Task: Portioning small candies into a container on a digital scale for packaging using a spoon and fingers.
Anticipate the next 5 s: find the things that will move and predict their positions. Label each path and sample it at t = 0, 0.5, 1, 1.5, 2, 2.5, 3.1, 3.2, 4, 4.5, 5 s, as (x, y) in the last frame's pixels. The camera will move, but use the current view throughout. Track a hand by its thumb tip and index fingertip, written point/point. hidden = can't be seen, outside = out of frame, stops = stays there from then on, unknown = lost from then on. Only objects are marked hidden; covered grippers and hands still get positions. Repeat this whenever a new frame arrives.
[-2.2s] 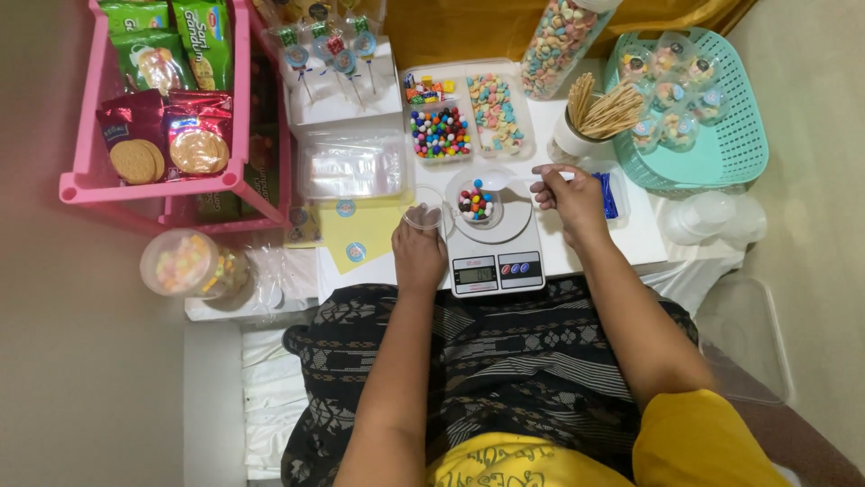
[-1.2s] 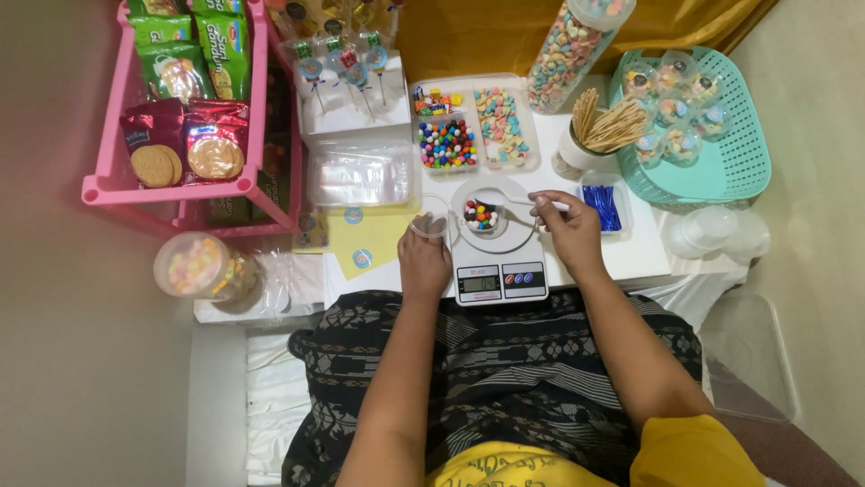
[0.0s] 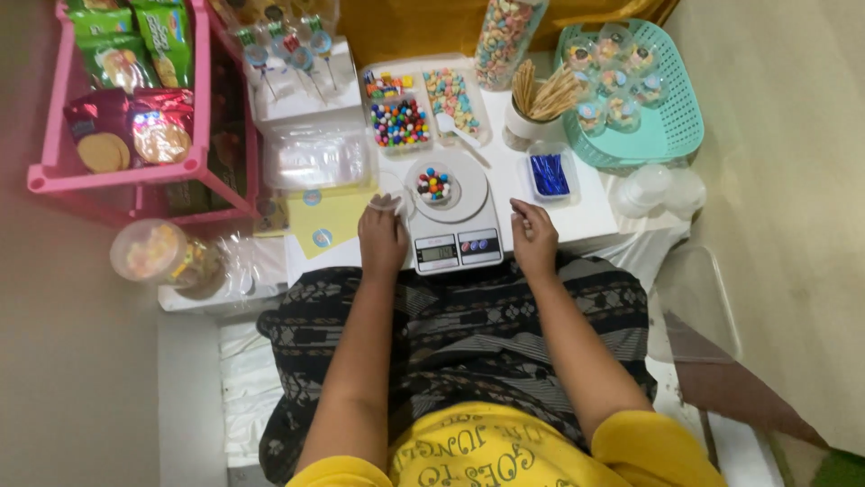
clear cup of colorful candies: (434, 187) (434, 187) (434, 187) (434, 187) (454, 200) (455, 203) (452, 205) (452, 204) (454, 211) (452, 204) (454, 201)
clear round lid: (389, 198) (399, 206) (399, 213) (396, 201) (423, 204) (453, 199) (452, 203) (452, 202) (454, 208) (451, 202) (454, 199)
left hand: (399, 222)/(399, 201) (416, 239)/(411, 215) (413, 234)/(391, 212) (395, 195)/(373, 188) (428, 210)/(409, 185) (459, 222)/(451, 193) (431, 205)/(428, 198) (432, 206)/(430, 199) (435, 197)/(438, 200) (445, 217)/(436, 184) (442, 217)/(437, 184)
right hand: (516, 216)/(511, 199) (471, 242)/(486, 213) (493, 229)/(500, 212) (498, 220)/(501, 205) (442, 227)/(456, 165) (475, 185)/(467, 164) (470, 194)/(469, 191) (471, 196)/(468, 192) (457, 190)/(455, 189) (461, 217)/(456, 177) (460, 218)/(455, 179)

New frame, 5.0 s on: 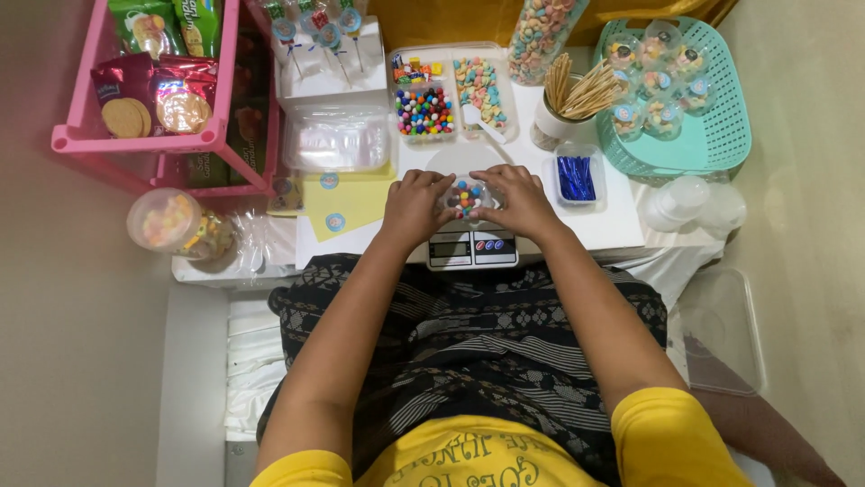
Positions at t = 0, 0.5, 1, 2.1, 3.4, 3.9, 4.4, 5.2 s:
round blue sticker: (335, 221) (335, 221) (335, 221) hidden (337, 225) (397, 212) (456, 211) (462, 190)
left hand: (454, 213)/(451, 178) (450, 214)/(443, 177) (441, 208)/(424, 169) (338, 228)/(335, 226) (333, 224)/(326, 223) (388, 216)/(387, 212) (447, 216)/(445, 208) (454, 212)/(457, 200)
right hand: (472, 215)/(471, 175) (475, 217)/(474, 177) (473, 208)/(483, 163) (514, 207)/(513, 188) (513, 210)/(510, 191) (522, 200)/(521, 180) (465, 218)/(469, 210) (475, 196)/(476, 191)

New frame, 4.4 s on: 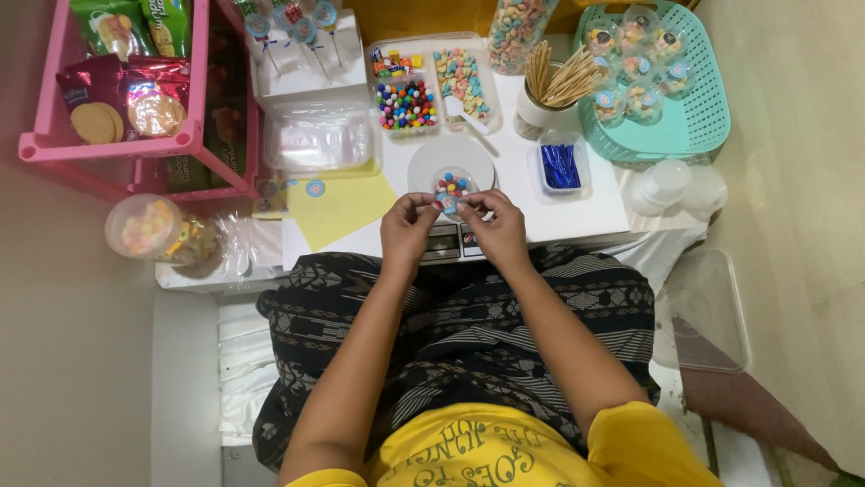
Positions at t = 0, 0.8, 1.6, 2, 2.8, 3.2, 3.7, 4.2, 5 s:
clear cup of colorful candies: (453, 189) (455, 191) (456, 191) (465, 189) (462, 190) (499, 189) (708, 122) (689, 138) (676, 118)
clear round lid: (453, 187) (455, 187) (456, 187) (465, 186) (463, 187) (501, 186) (711, 118) (693, 133) (679, 114)
round blue sticker: (447, 203) (453, 181) (457, 184) (466, 182) (464, 183) (503, 182) (718, 111) (698, 125) hidden
left hand: (439, 209)/(436, 201) (445, 204)/(448, 193) (440, 203)/(440, 193) (397, 196)/(393, 189) (398, 198)/(391, 189) (399, 196)/(393, 187) (403, 194)/(397, 184) (407, 191)/(399, 183) (403, 206)/(396, 195)
right hand: (457, 209)/(461, 201) (466, 188)/(466, 183) (459, 189)/(463, 179) (460, 191)/(465, 177) (470, 184)/(475, 174) (515, 178)/(511, 167) (728, 123)/(731, 114) (707, 130)/(697, 132) (671, 106)/(685, 82)

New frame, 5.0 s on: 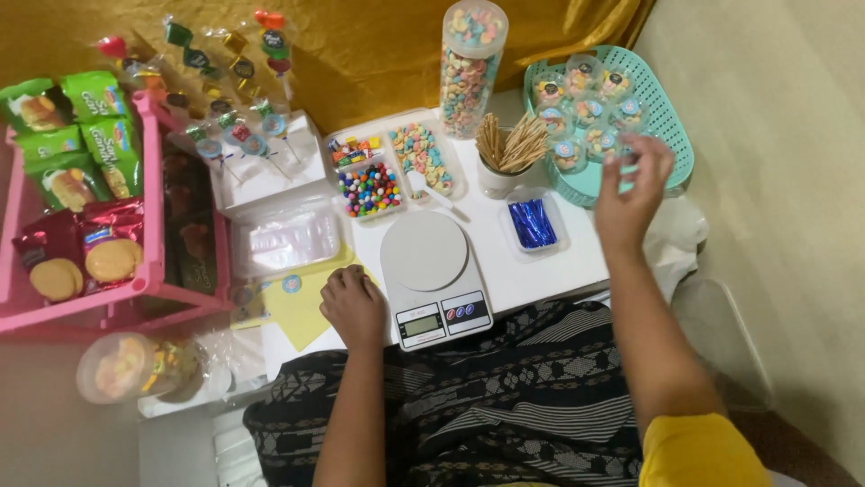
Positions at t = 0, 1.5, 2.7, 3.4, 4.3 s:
yellow sticker backing sheet: (309, 302) (304, 300) (294, 292) stops
left hand: (369, 282)/(361, 272) (337, 299)/(340, 286) (364, 289)/(358, 270) (370, 280)/(361, 270) (373, 278)/(362, 259)
right hand: (612, 156)/(619, 134) (489, 257)/(481, 245) (480, 263)/(475, 250) stops

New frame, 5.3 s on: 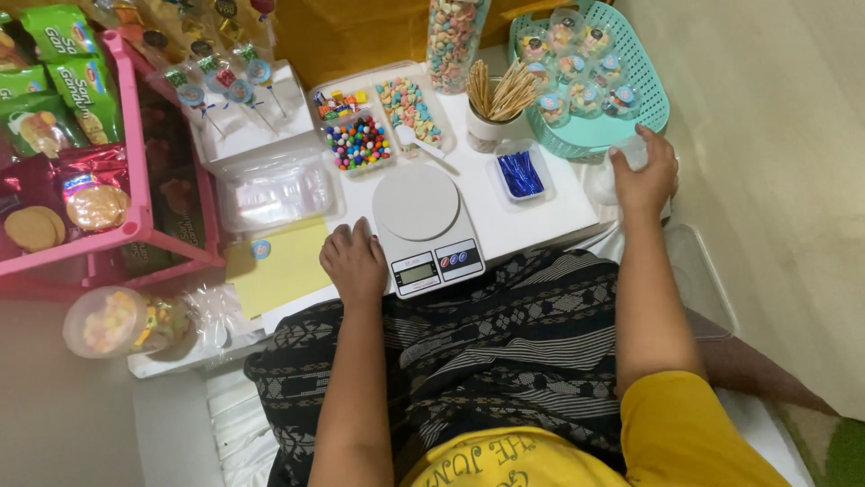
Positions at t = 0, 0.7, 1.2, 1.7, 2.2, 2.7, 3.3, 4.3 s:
small clear plastic cup: (627, 154) (493, 209) (464, 234) (430, 220) (435, 206) (437, 204) (440, 204) (426, 218)
clear round lid: hidden hidden (499, 193) (499, 193) (499, 193) (499, 193) (499, 193) (409, 205)
small translucent plastic cup: (624, 160) (605, 157) (477, 232) (489, 215) (600, 159) (627, 162) (615, 178) (615, 178)
left hand: (375, 240)/(362, 222) (419, 241)/(414, 219) (474, 255)/(468, 215) (417, 223)/(435, 205) (430, 239)/(444, 217) (431, 237)/(442, 217) (433, 239)/(443, 218) (415, 236)/(409, 210)
right hand: (614, 153)/(636, 128) (592, 147)/(614, 122) (464, 253)/(466, 217) (485, 233)/(500, 196) (582, 165)/(607, 136) (637, 156)/(652, 152) (647, 159)/(666, 145) (444, 209)/(425, 198)

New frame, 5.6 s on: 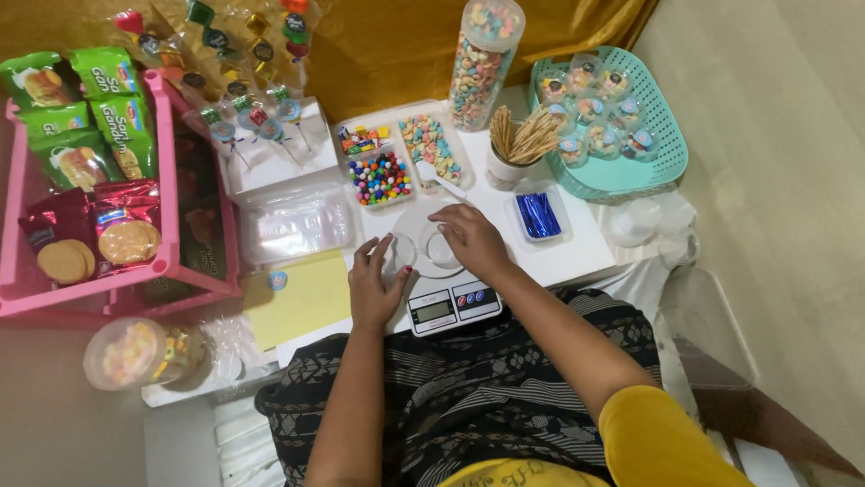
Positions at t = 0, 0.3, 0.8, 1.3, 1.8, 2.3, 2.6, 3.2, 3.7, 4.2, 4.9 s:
white plastic spoon: (443, 183) (443, 183) (444, 169) (425, 164) (409, 164) (419, 168) (431, 172) (474, 220) (469, 224) (472, 224) (465, 213)
clear round lid: (397, 253) (392, 255) (389, 228) (365, 221) (340, 224) (340, 232) (349, 240) (352, 261) stops
pink and dark round candies: hidden hidden hidden hidden hidden (389, 173) (403, 177) (437, 233) (428, 237) (444, 250) (444, 250)
right hand: (444, 226)/(432, 221) (463, 199)/(460, 181) (444, 174)/(448, 162) (438, 163)/(431, 157) (419, 157)/(413, 155) (444, 160)/(434, 157) (460, 160)/(451, 159) (493, 206)/(484, 205) (482, 214)/(474, 215) (492, 214)/(485, 214) (479, 208)/(467, 210)

